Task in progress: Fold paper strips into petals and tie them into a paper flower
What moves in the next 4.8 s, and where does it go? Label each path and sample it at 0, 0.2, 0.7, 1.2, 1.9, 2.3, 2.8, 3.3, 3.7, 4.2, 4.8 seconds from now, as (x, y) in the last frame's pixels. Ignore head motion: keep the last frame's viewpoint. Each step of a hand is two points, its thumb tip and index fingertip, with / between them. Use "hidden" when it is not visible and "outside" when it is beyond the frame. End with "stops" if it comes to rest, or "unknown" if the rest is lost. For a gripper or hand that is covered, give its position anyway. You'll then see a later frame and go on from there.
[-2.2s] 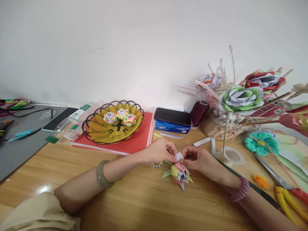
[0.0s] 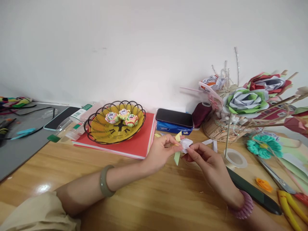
pastel multicolored paper flower with thread: (183, 146) (183, 148) (183, 150) (185, 151) (183, 151) (185, 153) (185, 164) (191, 160) (186, 161) (180, 160) (179, 162)
left hand: (186, 147)/(180, 146) (186, 146)/(177, 145) (185, 144)/(176, 145) (188, 160)/(193, 147) (186, 159)/(186, 145) (180, 136)/(185, 136) (178, 133)/(188, 151) (187, 154)/(184, 153) (183, 155)/(184, 154) (183, 155)/(184, 151) (183, 152)/(183, 150)
right hand: (188, 149)/(187, 155) (188, 149)/(189, 157) (191, 149)/(191, 157) (192, 148)/(193, 155) (190, 150)/(192, 158) (190, 148)/(200, 164) (186, 167)/(178, 156) (190, 148)/(192, 155) (185, 151)/(183, 151) (184, 154)/(178, 149) (186, 155)/(181, 149)

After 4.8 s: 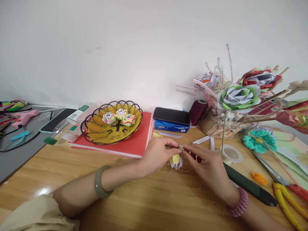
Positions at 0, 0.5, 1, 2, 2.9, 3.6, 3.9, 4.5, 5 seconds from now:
pastel multicolored paper flower with thread: (177, 159) (176, 159) (184, 169) (180, 171) (181, 165) (181, 143) (182, 144) (180, 146) (180, 160)
left hand: (180, 149)/(181, 148) (178, 149)/(179, 149) (186, 157)/(178, 154) (184, 162)/(180, 157) (177, 155)/(178, 149) (177, 148)/(181, 152) (178, 147)/(178, 148) (178, 144)/(174, 145) (181, 148)/(183, 148)
right hand: (184, 152)/(178, 147) (183, 151)/(182, 151) (181, 158)/(182, 157) (181, 162)/(183, 161) (182, 155)/(182, 157) (188, 148)/(187, 151) (187, 148)/(187, 154) (187, 146)/(187, 152) (185, 157)/(185, 152)

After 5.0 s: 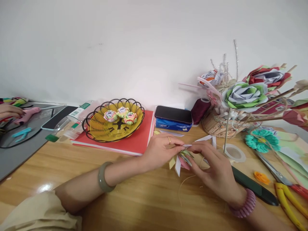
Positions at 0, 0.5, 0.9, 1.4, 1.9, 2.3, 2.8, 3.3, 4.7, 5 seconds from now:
pastel multicolored paper flower with thread: (183, 159) (181, 161) (180, 162) (179, 163) (181, 157) (181, 157) (177, 168) (189, 154) (188, 167) (188, 167)
left hand: (184, 147)/(186, 147) (183, 148)/(186, 144) (182, 149)/(185, 145) (181, 150)/(184, 144) (182, 145)/(184, 139) (182, 142)/(180, 141) (184, 153)/(188, 151) (186, 153)/(192, 149) (178, 136)/(183, 152) (182, 149)/(182, 153)
right hand: (188, 155)/(188, 151) (186, 158)/(182, 155) (185, 161)/(181, 158) (187, 162)/(180, 157) (192, 151)/(186, 151) (190, 148)/(187, 146) (184, 162)/(178, 153) (194, 151)/(188, 143) (187, 153)/(187, 156) (187, 153)/(187, 157)

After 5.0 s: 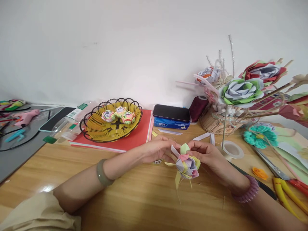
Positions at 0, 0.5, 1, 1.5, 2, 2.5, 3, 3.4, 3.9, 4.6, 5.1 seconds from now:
left hand: (180, 147)/(181, 151) (188, 157)/(183, 153) (188, 157)/(182, 151) (186, 157)/(182, 152) (186, 157)/(182, 152) (188, 157)/(180, 152) (184, 157)/(181, 154) (182, 154)/(178, 151) (182, 157)/(178, 153) (175, 153)/(176, 156) (179, 138)/(180, 141)
right hand: (185, 151)/(185, 154) (185, 154)/(184, 155) (184, 155)/(185, 154) (189, 159)/(186, 163) (185, 158)/(184, 159) (183, 157)/(183, 157) (184, 156)/(186, 158) (182, 154)/(185, 156) (181, 156)/(181, 158) (182, 153)/(184, 154) (190, 151)/(189, 152)

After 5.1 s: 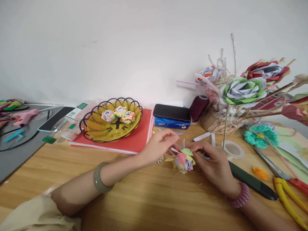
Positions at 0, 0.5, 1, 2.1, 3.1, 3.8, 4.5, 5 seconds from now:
pastel multicolored paper flower with thread: (184, 160) (184, 140) (183, 141) (185, 145) (181, 155) (182, 163) (188, 155) (185, 154)
left hand: (179, 138)/(181, 141) (178, 146)/(183, 149) (179, 151)/(180, 152) (179, 151)/(180, 154) (180, 144)/(177, 143) (180, 146)/(183, 141) (187, 151)/(189, 152) (184, 151)/(186, 152)
right hand: (191, 151)/(190, 153) (196, 144)/(194, 141) (190, 149)/(192, 144) (192, 148)/(194, 152) (198, 144)/(196, 144) (187, 157)/(186, 159) (193, 155)/(194, 158) (189, 155)/(188, 153)

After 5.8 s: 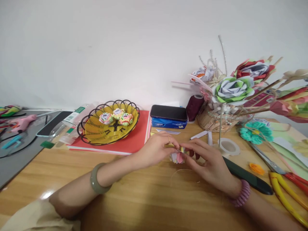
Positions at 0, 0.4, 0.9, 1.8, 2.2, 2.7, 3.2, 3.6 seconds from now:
pastel multicolored paper flower with thread: (178, 155) (180, 156) (180, 156) (180, 158) (180, 157) (180, 158) (179, 163) (178, 165)
left hand: (180, 150)/(180, 151) (179, 150)/(178, 149) (180, 150)/(180, 153) (179, 151)/(181, 148) (179, 152)/(181, 153) (179, 153)/(181, 152) (179, 159)/(181, 162) (182, 158)/(179, 152)
right hand: (184, 154)/(178, 147) (184, 152)/(180, 146) (187, 153)/(183, 149) (187, 155)/(182, 151) (187, 155)/(184, 156) (187, 156)/(182, 152) (187, 160)/(183, 161) (183, 157)/(182, 161)

